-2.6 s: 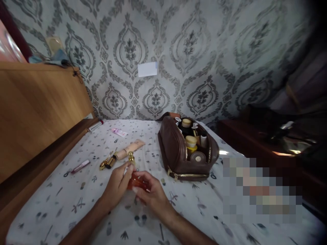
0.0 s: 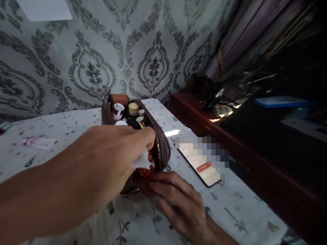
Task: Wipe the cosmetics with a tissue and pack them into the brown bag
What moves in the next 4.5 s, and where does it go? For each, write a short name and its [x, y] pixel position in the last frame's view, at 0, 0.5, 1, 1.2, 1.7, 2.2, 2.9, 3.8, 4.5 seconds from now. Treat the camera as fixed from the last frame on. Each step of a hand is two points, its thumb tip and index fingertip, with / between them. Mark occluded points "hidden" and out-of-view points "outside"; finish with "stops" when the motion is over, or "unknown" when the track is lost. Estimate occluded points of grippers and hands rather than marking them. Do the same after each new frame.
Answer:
orange glass bottle: [147, 167] hidden hidden hidden hidden [153, 160] hidden hidden hidden
white tissue: [142, 161] [156, 161] [159, 151] [158, 154] [155, 149] [121, 147] outside outside outside
brown cosmetics bag: [135, 140] [135, 142] [136, 144] [136, 144] [136, 145] [132, 151] stops
left hand: [127, 155]/[137, 157] [140, 155]/[153, 166] [152, 154]/[152, 156] [145, 152]/[154, 160] [151, 153]/[158, 154] [132, 149]/[136, 153] outside outside outside
right hand: [158, 193]/[148, 186] [160, 195]/[151, 188] [159, 194]/[150, 188] [158, 194]/[150, 189] [158, 192]/[149, 189] [164, 181]/[158, 169] outside outside outside

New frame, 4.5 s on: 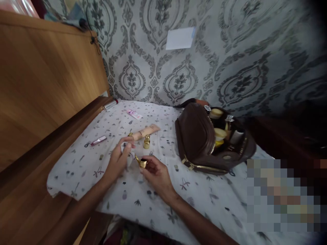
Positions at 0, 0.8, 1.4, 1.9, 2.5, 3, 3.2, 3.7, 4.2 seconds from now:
white tissue: [126, 151] [140, 171] [129, 160] [149, 167] [221, 133] [244, 134] [249, 137] [251, 135] [262, 133]
small gold cosmetic with thin stem: [142, 163] [145, 164] [155, 158] [167, 156] hidden hidden hidden hidden hidden
left hand: [131, 144]/[134, 143] [138, 149]/[144, 151] [140, 161]/[137, 153] [151, 167]/[154, 158] [213, 130]/[227, 131] [231, 129]/[237, 134] [233, 132]/[235, 135] [238, 137]/[238, 135] [247, 131]/[246, 136]
right hand: [140, 168]/[140, 159] [143, 171]/[141, 158] [150, 166]/[152, 161] [163, 164]/[162, 164] [175, 153]/[164, 155] [169, 155]/[161, 156] [169, 156]/[160, 156] [166, 155]/[159, 157] [166, 156]/[159, 157]

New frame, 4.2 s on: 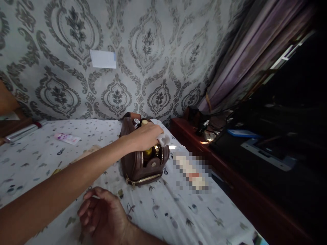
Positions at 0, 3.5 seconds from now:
white tissue: [164, 139] [148, 238]
left hand: [157, 139]/[157, 143] [137, 234]/[139, 232]
right hand: [95, 191]/[85, 198] [50, 228]/[61, 227]

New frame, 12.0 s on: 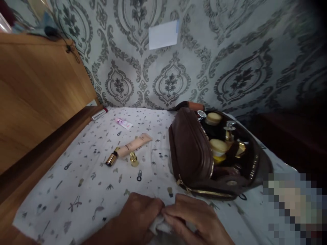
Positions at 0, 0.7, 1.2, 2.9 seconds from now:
white tissue: [162, 228] [109, 160] [104, 161] [119, 124]
small black and gold bottle: [111, 159] [110, 162] [108, 158] [121, 162]
left hand: [167, 225]/[162, 221] [113, 160]/[110, 162] [107, 161]/[105, 162] [117, 125]/[115, 125]
right hand: [168, 211]/[166, 227] [134, 182]/[132, 184] [135, 190]/[132, 191] [141, 193]/[136, 194]

